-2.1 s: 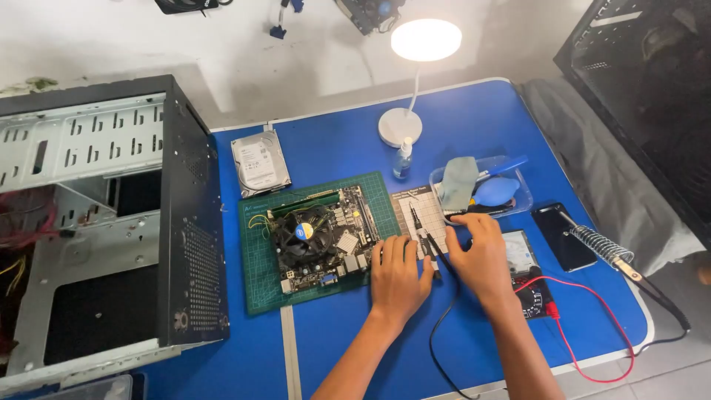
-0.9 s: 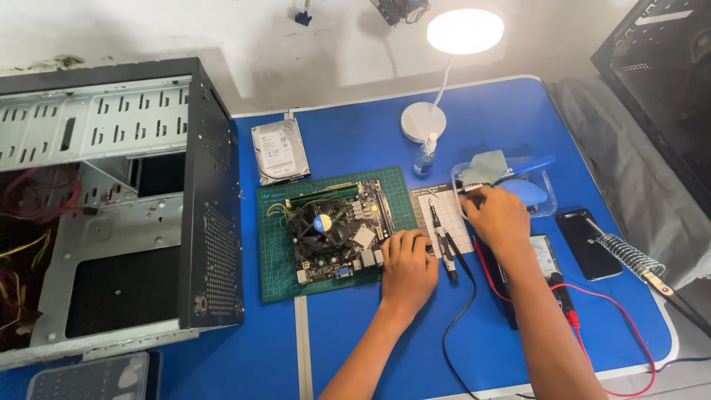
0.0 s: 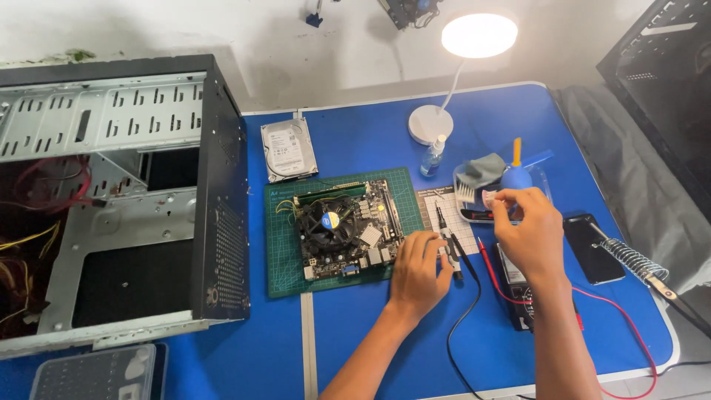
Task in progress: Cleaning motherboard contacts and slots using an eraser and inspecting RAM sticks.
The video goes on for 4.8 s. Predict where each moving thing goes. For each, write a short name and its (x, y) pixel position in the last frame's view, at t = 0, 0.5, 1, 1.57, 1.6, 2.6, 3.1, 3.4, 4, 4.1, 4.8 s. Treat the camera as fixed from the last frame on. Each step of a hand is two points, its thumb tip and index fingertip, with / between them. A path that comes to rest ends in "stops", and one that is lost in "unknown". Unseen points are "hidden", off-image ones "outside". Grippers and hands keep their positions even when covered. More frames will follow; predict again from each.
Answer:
pink cleaning brush: (487, 199) (430, 232) (395, 218) (410, 218) (413, 218) (419, 208) (410, 224) (403, 217) (405, 208) (405, 206) (422, 208)
blue rubber air blower: (517, 179) (520, 195) stops
left hand: (441, 256)/(444, 245) (428, 256)/(424, 236) (400, 250)/(387, 236) (342, 255)/(339, 248) (332, 254)/(328, 246) (309, 220)/(305, 222) (313, 228)/(304, 218) (306, 240)/(311, 251) (330, 218)/(314, 213) (329, 220)/(313, 213) (328, 224)/(302, 211)
right hand: (493, 206)/(494, 201) (439, 228)/(437, 229) (391, 242)/(386, 245) (386, 236)/(402, 238) (387, 237)/(405, 241) (386, 228)/(409, 232) (391, 245)/(405, 237) (381, 229)/(397, 218) (385, 219)/(403, 221) (387, 218)/(404, 222) (396, 229)/(406, 208)

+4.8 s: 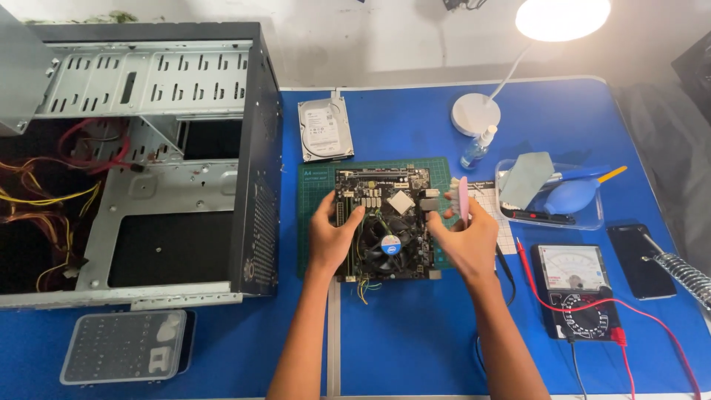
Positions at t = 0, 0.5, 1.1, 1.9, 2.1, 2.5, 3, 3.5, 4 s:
pink cleaning brush: (462, 200) (411, 179) (369, 191) (359, 183) (356, 188) (377, 177) (377, 178) (383, 179) (392, 175)
left hand: (363, 208)/(335, 193) (356, 218)/(342, 199) stops
right hand: (432, 219)/(444, 199) (426, 205)/(419, 171) (387, 194)/(380, 180) (378, 188)/(371, 181) (375, 192)/(368, 187) (392, 187)/(387, 178) (387, 183)/(385, 180) (389, 184)/(388, 183) (400, 182)/(397, 179)

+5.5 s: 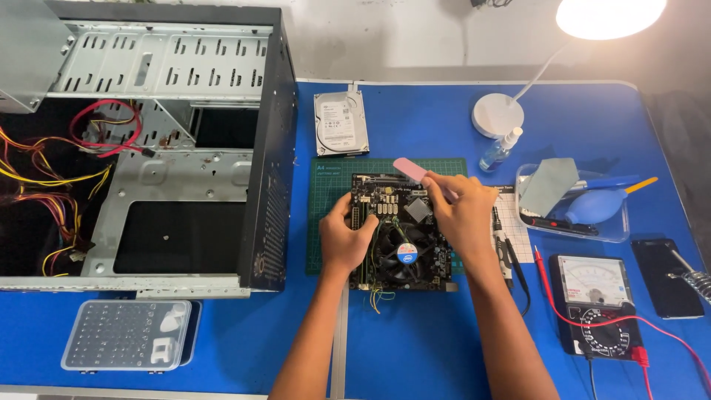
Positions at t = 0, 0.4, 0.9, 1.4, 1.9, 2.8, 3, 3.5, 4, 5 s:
pink cleaning brush: (417, 173) (407, 175) (424, 172) (427, 171) (425, 172) (436, 172) (439, 172) (446, 174) (455, 169) (454, 181)
right hand: (424, 181)/(422, 175) (416, 186)/(415, 179) (434, 182)/(435, 173) (452, 180)/(447, 176) (435, 180)/(440, 182) (449, 176)/(457, 179) (454, 174)/(462, 178) (451, 176)/(464, 182) (459, 172)/(471, 177) (461, 180)/(475, 185)

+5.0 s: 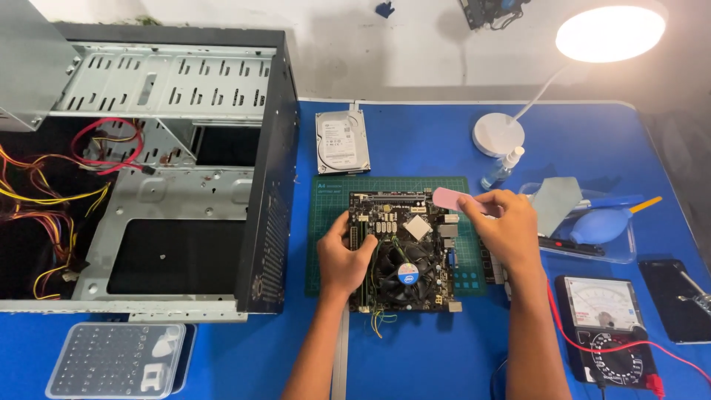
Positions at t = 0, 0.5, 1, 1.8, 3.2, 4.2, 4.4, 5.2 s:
pink cleaning brush: (452, 200) (449, 197) (444, 203) (448, 202) (445, 203) (439, 199) (428, 202) (411, 210)
right hand: (459, 199)/(474, 205) (456, 198)/(479, 201) (450, 203)/(467, 209) (454, 201)/(473, 205) (451, 204)/(468, 206) (451, 199)/(462, 201) (439, 205)/(447, 203) (424, 221)/(425, 207)

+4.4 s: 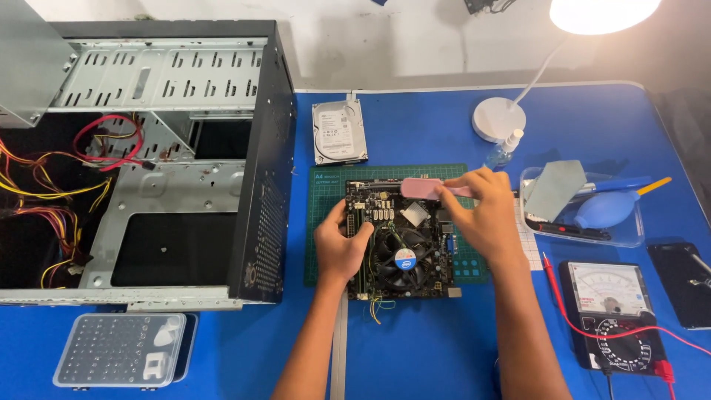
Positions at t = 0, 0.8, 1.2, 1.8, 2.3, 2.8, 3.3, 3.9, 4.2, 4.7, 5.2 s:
pink cleaning brush: (428, 189) (410, 197) (407, 196) (395, 195) (401, 192) (386, 193) (368, 194) (370, 193) (374, 191) (389, 191) (399, 194)
right hand: (439, 191)/(447, 189) (424, 208)/(425, 194) (423, 209)/(421, 193) (414, 204)/(410, 188) (419, 202)/(414, 187) (410, 203)/(403, 189) (400, 210)/(392, 191) (402, 201)/(392, 192) (407, 196)/(399, 186) (423, 196)/(412, 188) (415, 192)/(424, 191)

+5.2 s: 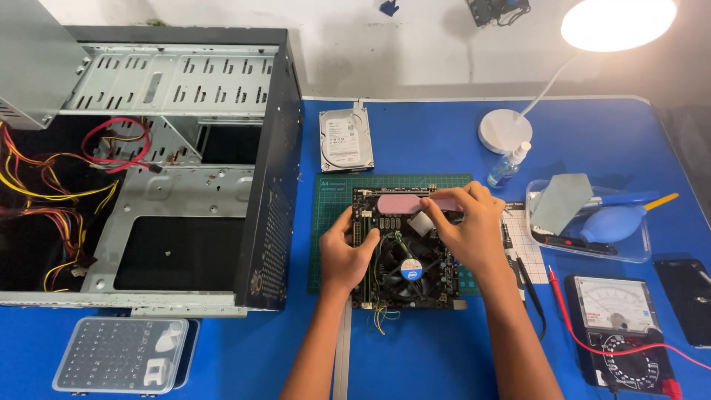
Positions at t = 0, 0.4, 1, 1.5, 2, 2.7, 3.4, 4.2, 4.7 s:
pink cleaning brush: (405, 203) (404, 206) (405, 207) (416, 203) (413, 212) (422, 204) (428, 206) (416, 215) (400, 215)
left hand: (377, 232)/(353, 208) (373, 231)/(350, 209) (374, 232)/(351, 210) (374, 230)/(350, 209) (378, 232)/(353, 210) (373, 230)/(350, 209) (377, 230)/(350, 209) (376, 228)/(350, 210) (365, 219)/(350, 210)
right hand: (422, 202)/(431, 200) (423, 205)/(432, 204) (423, 205)/(436, 206) (433, 203)/(445, 204) (429, 208)/(443, 210) (435, 202)/(450, 205) (446, 201)/(459, 204) (432, 210)/(444, 213) (419, 210)/(430, 210)

